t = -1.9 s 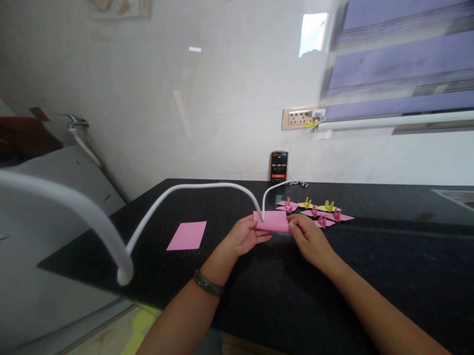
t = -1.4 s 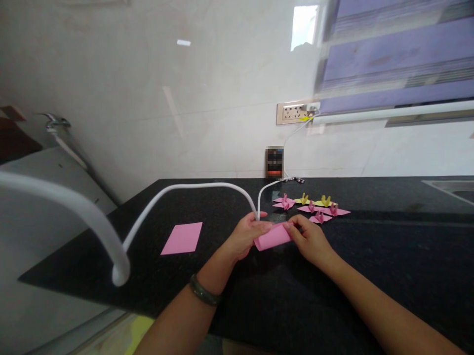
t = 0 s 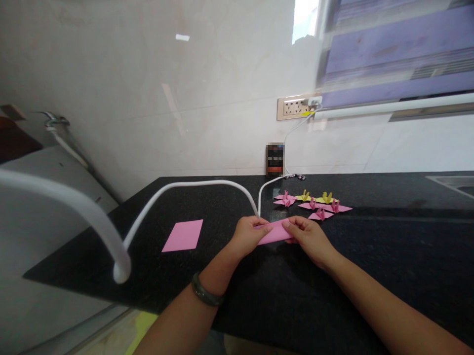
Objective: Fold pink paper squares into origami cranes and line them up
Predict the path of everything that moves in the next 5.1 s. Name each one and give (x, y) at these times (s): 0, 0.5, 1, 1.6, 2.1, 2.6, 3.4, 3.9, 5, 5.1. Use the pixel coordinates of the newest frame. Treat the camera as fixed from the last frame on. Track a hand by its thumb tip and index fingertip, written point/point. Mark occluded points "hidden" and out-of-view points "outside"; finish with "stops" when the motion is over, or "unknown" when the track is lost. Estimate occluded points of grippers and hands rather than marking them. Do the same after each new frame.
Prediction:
left hand: (272, 227)/(271, 227) (273, 231)/(270, 225) (273, 230)/(270, 226) (273, 230)/(270, 227) (271, 226)/(272, 230) (272, 228)/(275, 231) (274, 223)/(276, 227) (272, 220)/(272, 226) (267, 223)/(268, 216) (274, 230)/(276, 222)
right hand: (286, 224)/(282, 228) (289, 221)/(286, 225) (289, 221)/(284, 224) (289, 221)/(285, 225) (289, 223)/(285, 227) (289, 223)/(285, 227) (278, 230)/(275, 228) (286, 222)/(284, 225) (291, 227)/(286, 228) (287, 230)/(284, 231)

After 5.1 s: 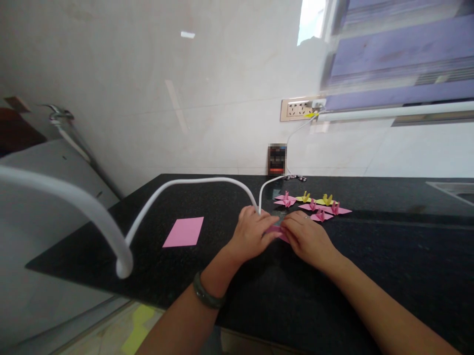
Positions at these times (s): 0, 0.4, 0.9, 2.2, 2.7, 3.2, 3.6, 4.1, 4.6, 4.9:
pink origami paper: (280, 231) (265, 219) (274, 228) (272, 231) (273, 231) (275, 235) (273, 233) (272, 231) (273, 234) (270, 236)
left hand: (274, 229)/(276, 221) (257, 215)/(258, 218) (266, 215)/(267, 211) (277, 228)/(281, 234) (275, 228)/(279, 236) (278, 231)/(282, 241) (273, 226)/(274, 231) (271, 224)/(273, 226) stops
right hand: (287, 229)/(283, 231) (297, 221)/(294, 222) (285, 225)/(281, 230) (282, 228)/(282, 235) (282, 227)/(280, 231) (282, 226)/(279, 230) (285, 225)/(281, 228) (281, 227)/(289, 242) (281, 229)/(282, 236) (279, 233)/(282, 241)

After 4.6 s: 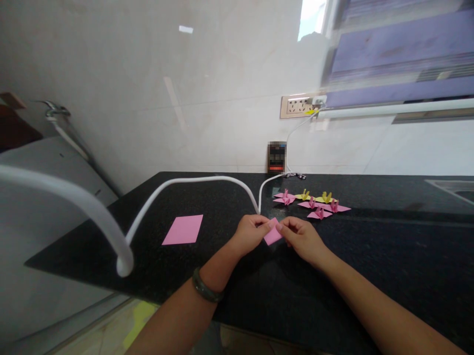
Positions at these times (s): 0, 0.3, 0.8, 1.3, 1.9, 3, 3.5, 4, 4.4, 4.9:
left hand: (274, 224)/(275, 228) (272, 222)/(273, 225) (268, 219)/(270, 221) (268, 218)/(268, 221) (272, 223)/(271, 226) (276, 228)/(277, 232) (265, 216)/(266, 220) (268, 216)/(274, 223) (273, 222)/(277, 221) (272, 227)/(274, 228)
right hand: (280, 227)/(281, 234) (278, 230)/(281, 239) (278, 228)/(278, 229) (277, 231)/(278, 229) (285, 221)/(283, 221) (282, 225)/(280, 230) (283, 224)/(282, 229) (284, 223)/(281, 232) (284, 222)/(284, 234) (281, 225)/(279, 235)

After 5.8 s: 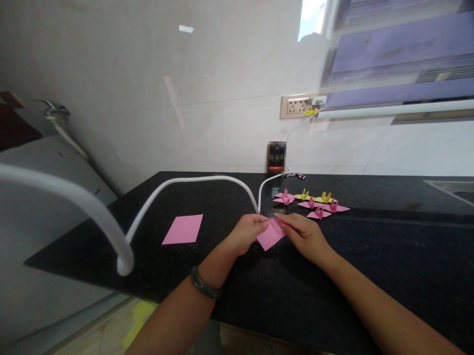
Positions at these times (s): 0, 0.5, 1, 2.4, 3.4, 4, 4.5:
right hand: (285, 227)/(275, 216) (285, 234)/(271, 229) (286, 234)/(271, 226) (282, 232)/(272, 218) (278, 233)/(280, 242) (278, 238)/(282, 246) (283, 230)/(279, 238)

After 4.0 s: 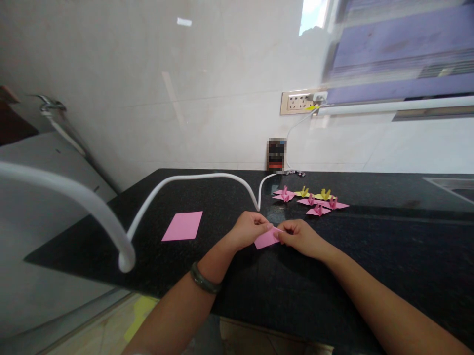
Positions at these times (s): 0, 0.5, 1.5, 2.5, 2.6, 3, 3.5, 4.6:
pink origami paper: (267, 238) (268, 233) (270, 216) (266, 229) (266, 229) (265, 229) (269, 231) (272, 224)
left hand: (273, 226)/(270, 228) (269, 221)/(268, 224) (269, 214)/(269, 219) (268, 218)/(273, 222) (266, 218)/(273, 221) (268, 216)/(270, 224) (273, 221)/(274, 225) (268, 214)/(266, 217)
right hand: (277, 234)/(281, 242) (282, 227)/(279, 234) (283, 223)/(279, 213) (284, 231)/(271, 222) (283, 233)/(270, 221) (279, 236)/(268, 224) (278, 226)/(280, 232) (277, 225)/(276, 227)

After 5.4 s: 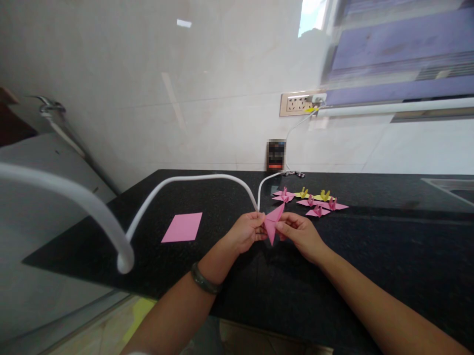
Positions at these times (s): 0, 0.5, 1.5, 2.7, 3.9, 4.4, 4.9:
pink origami paper: (273, 223) (274, 221) (282, 231) (278, 222) (275, 215) (272, 223) (271, 220)
left hand: (267, 215)/(267, 222) (265, 213)/(266, 219) (273, 224)/(274, 233) (276, 226)/(273, 231) (272, 218)/(270, 225) (274, 221)/(275, 221) (270, 216)/(273, 218)
right hand: (277, 225)/(273, 221) (280, 224)/(273, 221) (280, 231)/(277, 215) (282, 220)/(284, 227) (280, 224)/(282, 229) (281, 221)/(282, 222) (281, 221)/(284, 218)

